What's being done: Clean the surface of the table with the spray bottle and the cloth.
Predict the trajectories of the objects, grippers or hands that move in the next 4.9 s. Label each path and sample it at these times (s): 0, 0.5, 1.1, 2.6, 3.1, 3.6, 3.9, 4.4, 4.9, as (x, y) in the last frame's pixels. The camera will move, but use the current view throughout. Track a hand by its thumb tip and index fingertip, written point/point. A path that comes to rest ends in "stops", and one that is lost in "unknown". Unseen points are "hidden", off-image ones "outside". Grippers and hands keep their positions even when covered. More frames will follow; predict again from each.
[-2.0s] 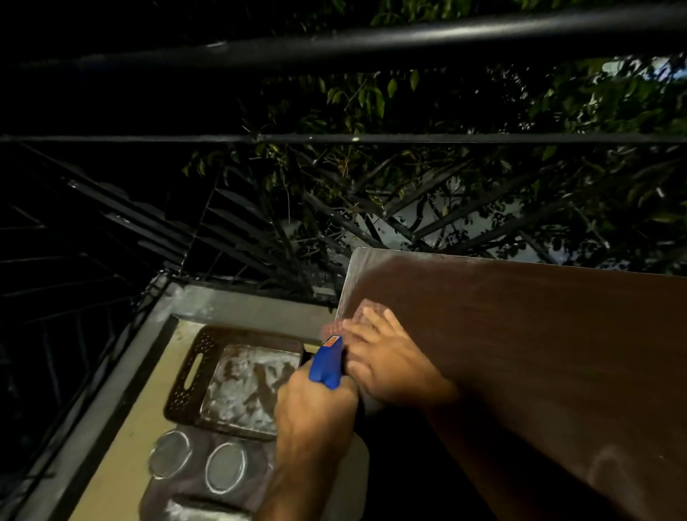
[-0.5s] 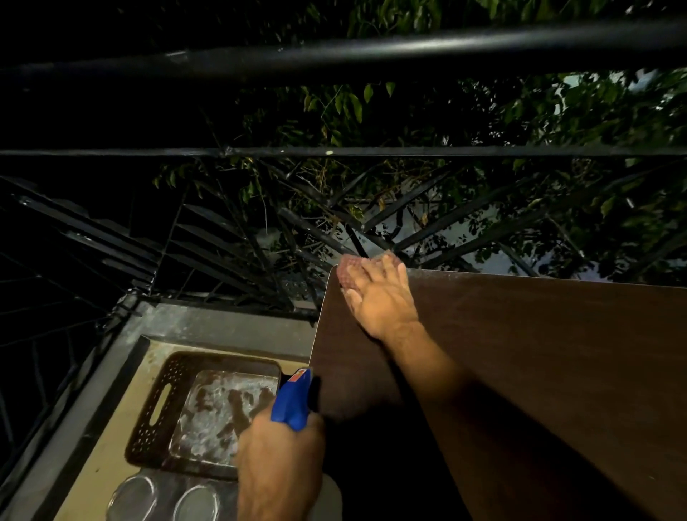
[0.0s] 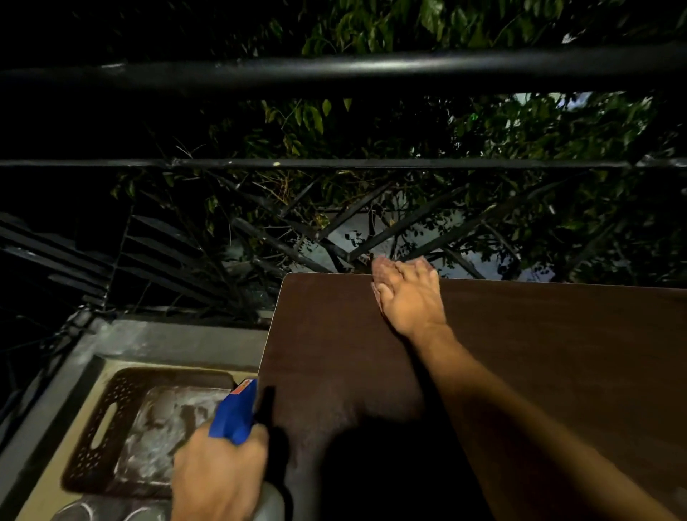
spray bottle with blue nozzle: (245, 464) (245, 461) outside outside outside outside outside outside outside
red checkered cloth: (332, 310) (348, 343) (294, 513) outside (328, 496) outside (418, 507) outside outside
left hand: (259, 427)/(232, 429) (273, 429)/(248, 427) outside outside outside outside outside outside outside

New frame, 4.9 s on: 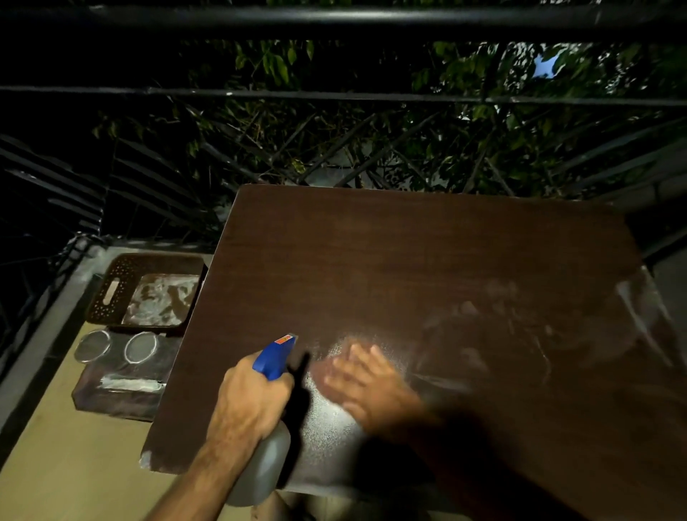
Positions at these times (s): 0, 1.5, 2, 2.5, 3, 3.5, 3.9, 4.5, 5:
spray bottle with blue nozzle: (265, 421) (300, 422) (343, 451) (410, 450) (456, 454) (508, 444) (541, 442) (535, 415) (481, 388)
red checkered cloth: (338, 367) (423, 405) (560, 456) (422, 457) (622, 490) (648, 490) (637, 485) outside (578, 319)
left hand: (283, 375)/(274, 382) (326, 390)/(315, 394) (378, 418)/(367, 422) (447, 433)/(443, 437) (490, 439)/(485, 442) (537, 434)/(527, 432) (566, 430)/(568, 431) (554, 400)/(552, 402) (502, 368)/(497, 362)
right hand: (345, 409)/(332, 385) (387, 443)/(394, 410) (539, 473)/(545, 442) (397, 484)/(396, 466) (590, 497)/(596, 472) (637, 508)/(648, 481) (597, 504)/(601, 474) (652, 442)/(659, 420) (562, 334)/(559, 315)

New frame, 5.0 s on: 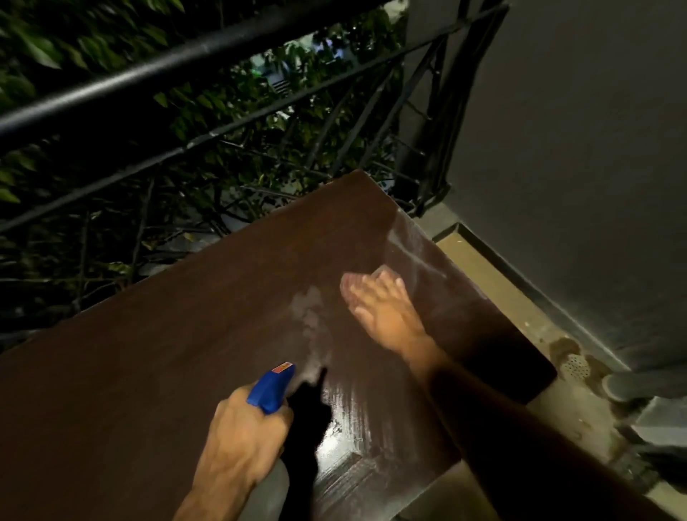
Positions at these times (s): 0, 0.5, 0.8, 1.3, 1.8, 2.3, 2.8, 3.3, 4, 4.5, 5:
spray bottle with blue nozzle: (267, 449) (227, 479) (233, 477) (255, 446) (288, 412) (298, 387) (303, 360) (306, 365) (323, 376) (282, 411) (291, 452)
red checkered cloth: (365, 288) (311, 432) (297, 302) (321, 423) (366, 299) (375, 259) (416, 323) (385, 216) (412, 255) (294, 348) (399, 298)
left hand: (277, 413)/(279, 405) (237, 440)/(235, 444) (238, 436)/(234, 443) (260, 399)/(258, 410) (295, 366)/(297, 368) (304, 343)/(303, 342) (307, 324)/(305, 332) (314, 322)/(315, 320) (328, 344)/(331, 352) (287, 374)/(291, 376) (298, 406)/(297, 414)
right hand: (358, 311)/(355, 291) (316, 478)/(299, 453) (296, 320)/(289, 299) (334, 452)/(316, 437) (363, 325)/(355, 308) (372, 274)/(368, 258) (418, 365)/(404, 332) (380, 234)/(379, 218) (406, 276)/(400, 254) (306, 374)/(298, 367) (392, 324)/(386, 305)

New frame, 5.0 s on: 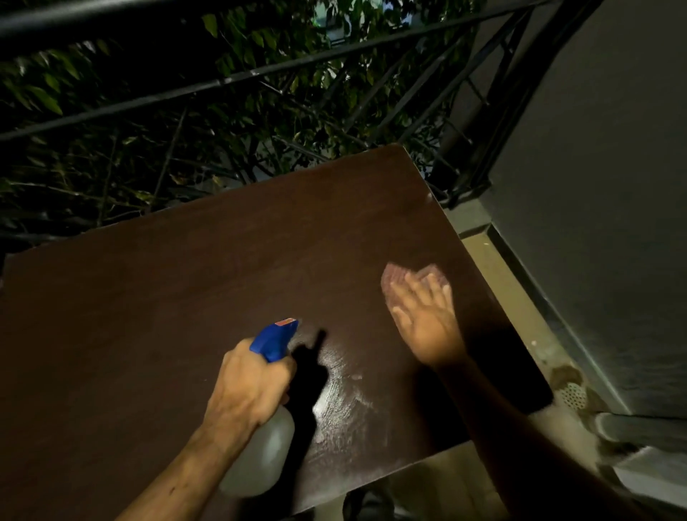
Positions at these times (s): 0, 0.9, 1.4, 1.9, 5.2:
spray bottle with blue nozzle: (264, 408) outside outside outside (216, 353)
red checkered cloth: (409, 286) (148, 428) outside outside (315, 401)
left hand: (280, 366)/(278, 373) outside outside outside (226, 323)/(231, 324)
right hand: (395, 310)/(394, 290) (149, 475)/(139, 450) outside outside (321, 413)/(315, 370)

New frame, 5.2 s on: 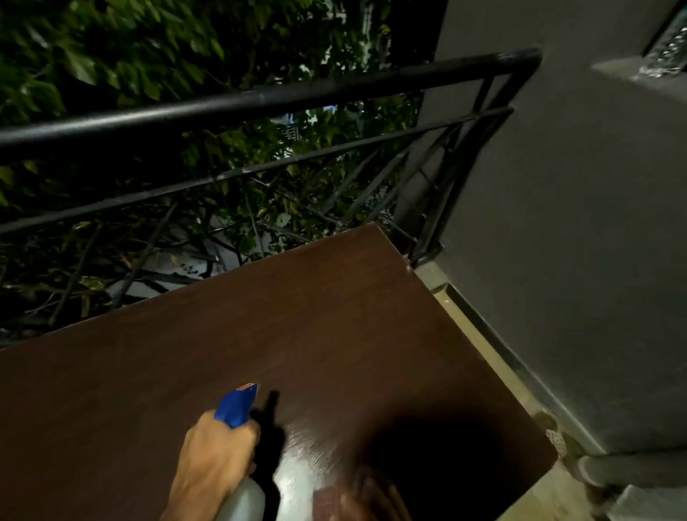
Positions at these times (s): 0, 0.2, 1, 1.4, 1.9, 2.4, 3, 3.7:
spray bottle with blue nozzle: (238, 462) (289, 407) (349, 295) (347, 293) (326, 309) (263, 373) (93, 497) outside
red checkered cloth: (341, 501) (401, 435) (409, 279) (375, 234) (309, 268) (314, 335) (274, 359) (106, 366)
left hand: (245, 423)/(253, 424) (298, 370)/(303, 369) (359, 266)/(357, 273) (355, 262)/(354, 267) (333, 270)/(329, 283) (266, 324)/(264, 331) (93, 431)/(96, 440) outside
right hand: (350, 515)/(337, 462) (396, 435)/(384, 411) (397, 293)/(400, 274) (369, 242)/(369, 230) (321, 291)/(314, 276) (304, 347)/(292, 331) (273, 349)/(284, 336) (99, 356)/(98, 357)

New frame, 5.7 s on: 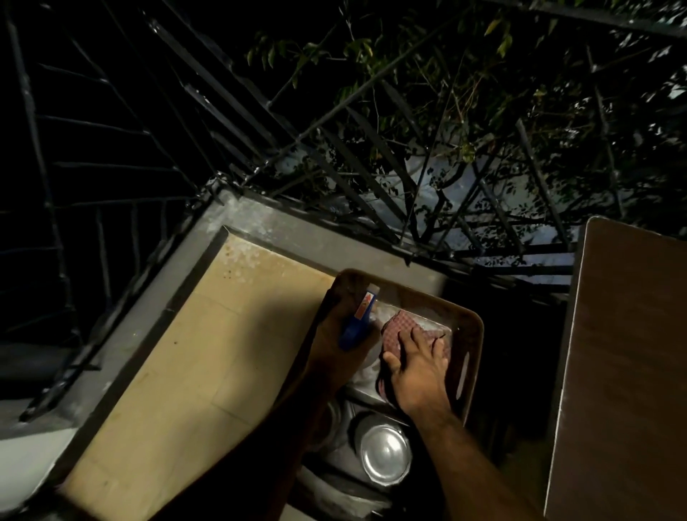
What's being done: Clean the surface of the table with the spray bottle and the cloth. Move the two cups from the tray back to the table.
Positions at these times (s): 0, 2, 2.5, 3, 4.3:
red checkered cloth: (409, 339) (411, 369) (411, 369) (411, 369) hidden
clear glass cup: (322, 424) (312, 424) (313, 419) (313, 415) (533, 440)
clear glass cup: (383, 452) (383, 451) (382, 446) (389, 445) outside
right hand: (389, 348)/(405, 326) (367, 463)/(405, 443) (342, 466)/(402, 430) (360, 463)/(403, 432) outside

